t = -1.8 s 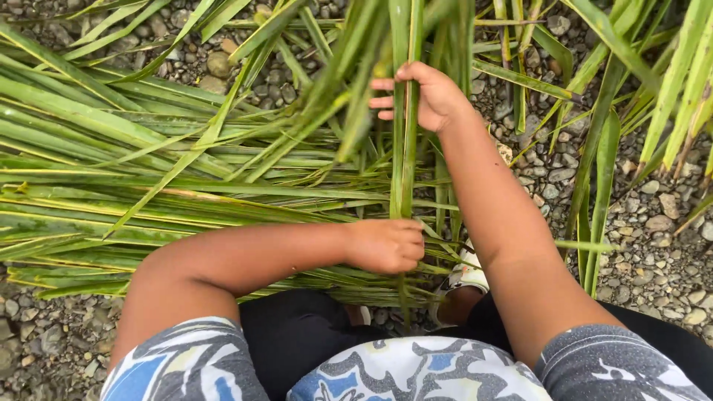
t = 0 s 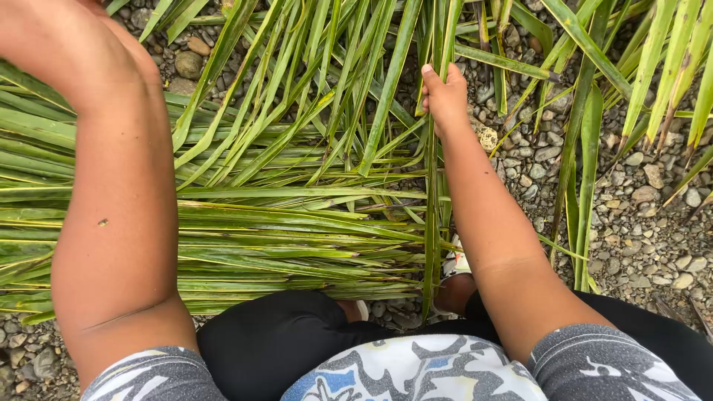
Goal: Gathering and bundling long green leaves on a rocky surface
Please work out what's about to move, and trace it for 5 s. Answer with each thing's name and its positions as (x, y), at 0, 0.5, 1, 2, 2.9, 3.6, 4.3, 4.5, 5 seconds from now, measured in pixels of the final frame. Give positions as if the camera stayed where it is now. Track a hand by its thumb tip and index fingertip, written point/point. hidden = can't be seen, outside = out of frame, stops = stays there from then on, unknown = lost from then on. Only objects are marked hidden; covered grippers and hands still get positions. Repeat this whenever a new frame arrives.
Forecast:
bundle of long green leaves: (437, 128) (435, 135) (438, 136) (438, 137) (424, 124) (353, 124) (322, 140) (320, 125) (343, 144)
long green leaf with a cut end: (391, 80) (391, 80) (391, 80) (391, 80) (391, 80) (391, 80) (369, 110) (363, 90) (194, 76)
right hand: (426, 70)/(452, 61) (438, 55)/(435, 62) (435, 55)/(434, 52) (426, 69)/(432, 71) (419, 62)/(439, 54) (407, 76)/(402, 46) (393, 58)/(398, 52) (406, 53)/(385, 22) (317, 74)/(315, 62)

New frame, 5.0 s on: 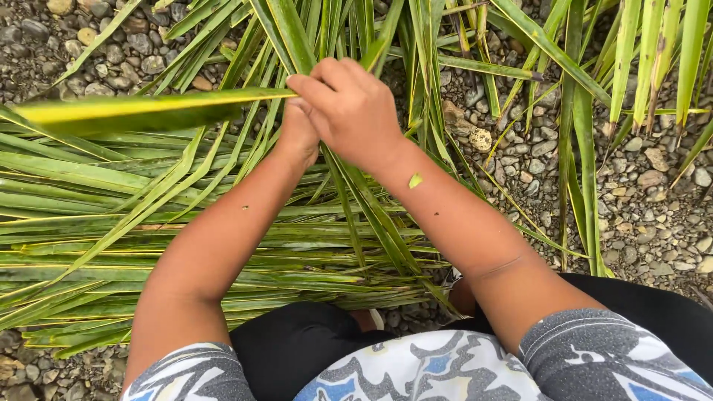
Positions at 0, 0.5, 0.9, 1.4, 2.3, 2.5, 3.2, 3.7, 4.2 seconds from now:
bundle of long green leaves: (334, 156) (320, 133) (307, 135) (309, 138) (326, 123) (322, 127) (300, 127) (311, 131) (346, 98)
left hand: (341, 100)/(331, 81) (318, 91)/(309, 76) (302, 83)/(260, 87) (310, 83)/(299, 75) (339, 86)/(326, 78) (328, 102)/(297, 93) (303, 111)/(268, 99) (309, 99)/(294, 78) (362, 73)/(343, 32)
right hand: (298, 93)/(294, 82) (415, 17)/(418, 3) (423, 56)/(436, 45) (386, 84)/(384, 70) (379, 127)/(382, 123) outside outside (400, 33)/(395, 3) (320, 180)/(294, 153)

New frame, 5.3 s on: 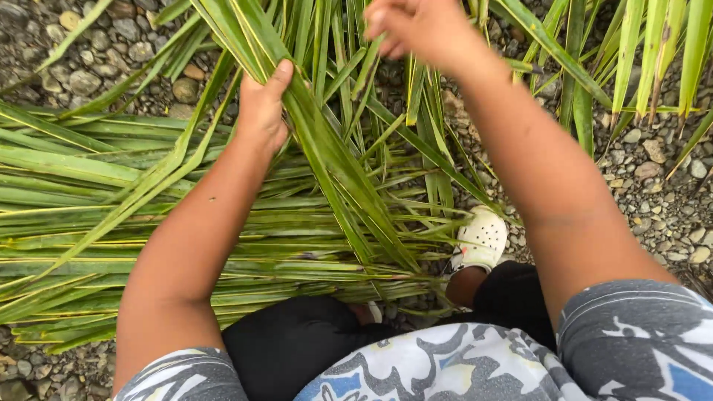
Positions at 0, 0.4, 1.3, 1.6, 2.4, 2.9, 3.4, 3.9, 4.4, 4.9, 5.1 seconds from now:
bundle of long green leaves: (310, 123) (309, 123) (328, 131) (330, 126) (337, 131) (328, 130) (318, 131) (336, 135) (336, 126) (325, 126) (322, 126)
left hand: (292, 62)/(276, 60) (305, 90)/(282, 82) (327, 98)/(311, 84) (334, 101)/(314, 82) (350, 129)/(356, 108) (337, 119)/(328, 88) (320, 114)/(311, 89) (346, 108)/(338, 86) (343, 106)/(326, 81) (331, 94)/(314, 77) (329, 91)/(316, 79)
right hand: (367, 25)/(362, 28) (392, 49)/(413, 39) (368, 47)/(370, 50) (346, 31)/(344, 27) outside outside/(420, 1) (402, 70)/(387, 59) (303, 52)/(301, 42) outside (461, 10)/(474, 14) (459, 9)/(455, 2)

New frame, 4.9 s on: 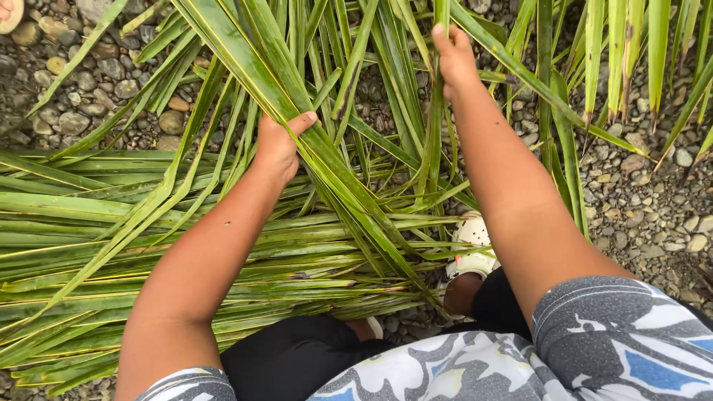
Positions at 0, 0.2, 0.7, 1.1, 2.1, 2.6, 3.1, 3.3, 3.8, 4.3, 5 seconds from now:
bundle of long green leaves: (312, 145) (309, 145) (312, 141) (296, 141) (310, 146) (320, 144) (300, 167) (288, 177) (244, 223) (209, 268) (199, 281)
left hand: (315, 113)/(297, 98) (313, 110)/(299, 100) (301, 96)/(304, 89) (298, 107)/(282, 101) (306, 110)/(284, 97) (319, 109)/(297, 82) (280, 126)/(262, 110) (255, 140)/(234, 139) (186, 197)/(161, 201) (160, 272)/(123, 302) (153, 275)/(98, 265)
right hand: (436, 23)/(450, 26) (434, 23)/(429, 16) (318, 125)/(307, 90) (340, 44)/(338, 43) unknown

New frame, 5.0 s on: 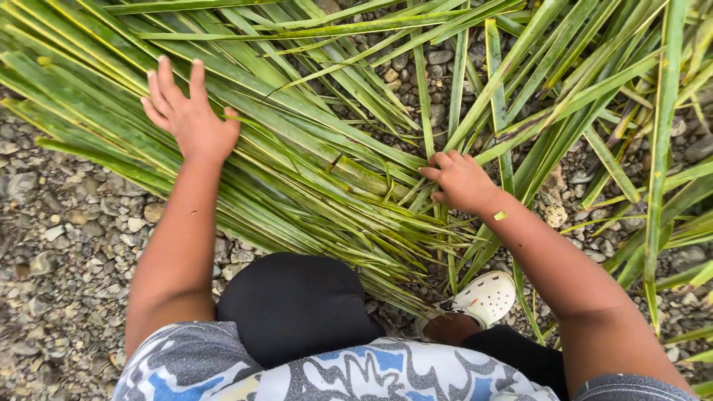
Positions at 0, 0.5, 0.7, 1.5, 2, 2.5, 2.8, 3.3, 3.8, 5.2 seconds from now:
small bunch of long green leaves: hidden hidden hidden (378, 78) (545, 86) (513, 85) (479, 86) (470, 101) (517, 98) (552, 122)
left hand: (227, 112)/(192, 61) (297, 10)/(303, 6) (332, 12)/(337, 16) (440, 179)/(449, 174) (382, 49)/(395, 5) (374, 105)/(385, 96) (382, 120)/(392, 120) (368, 40)/(362, 20) (322, 28)/(310, 3) (441, 78)/(473, 69)
right hand: (434, 197)/(424, 173) (425, 142)/(423, 132) (436, 121)/(434, 110) (440, 141)/(430, 145) (527, 115)/(517, 121) (494, 113)/(491, 105) (477, 126)/(470, 102) (473, 138)/(473, 128) (487, 133)/(487, 129) (527, 126)/(537, 125)

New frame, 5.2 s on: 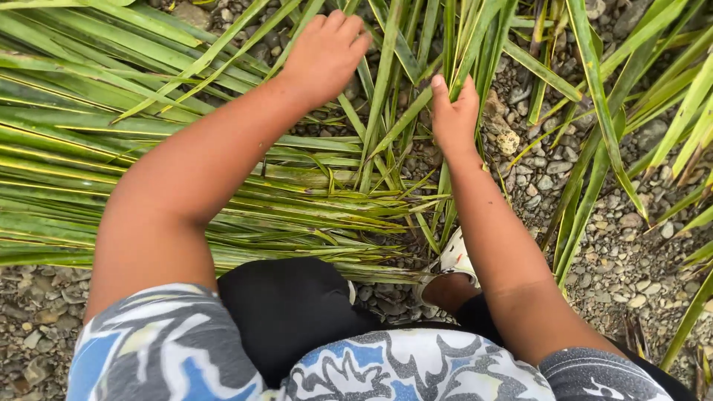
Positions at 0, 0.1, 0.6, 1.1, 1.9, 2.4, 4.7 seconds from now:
small bunch of long green leaves: (463, 61) (462, 65) (426, 71) (405, 72) (408, 69) (390, 72) (448, 73)
left hand: (337, 56)/(365, 34) (352, 45)/(365, 24) (350, 67)/(362, 55) (289, 49)/(300, 31) (175, 38)/(170, 32) (359, 112)/(364, 103) (314, 46)/(324, 34)
right hand: (438, 77)/(452, 68) (439, 79)/(473, 74) (400, 91)/(404, 93) (387, 95)/(394, 87) (381, 93)/(381, 86) (368, 98)/(372, 85) (420, 83)/(429, 75)

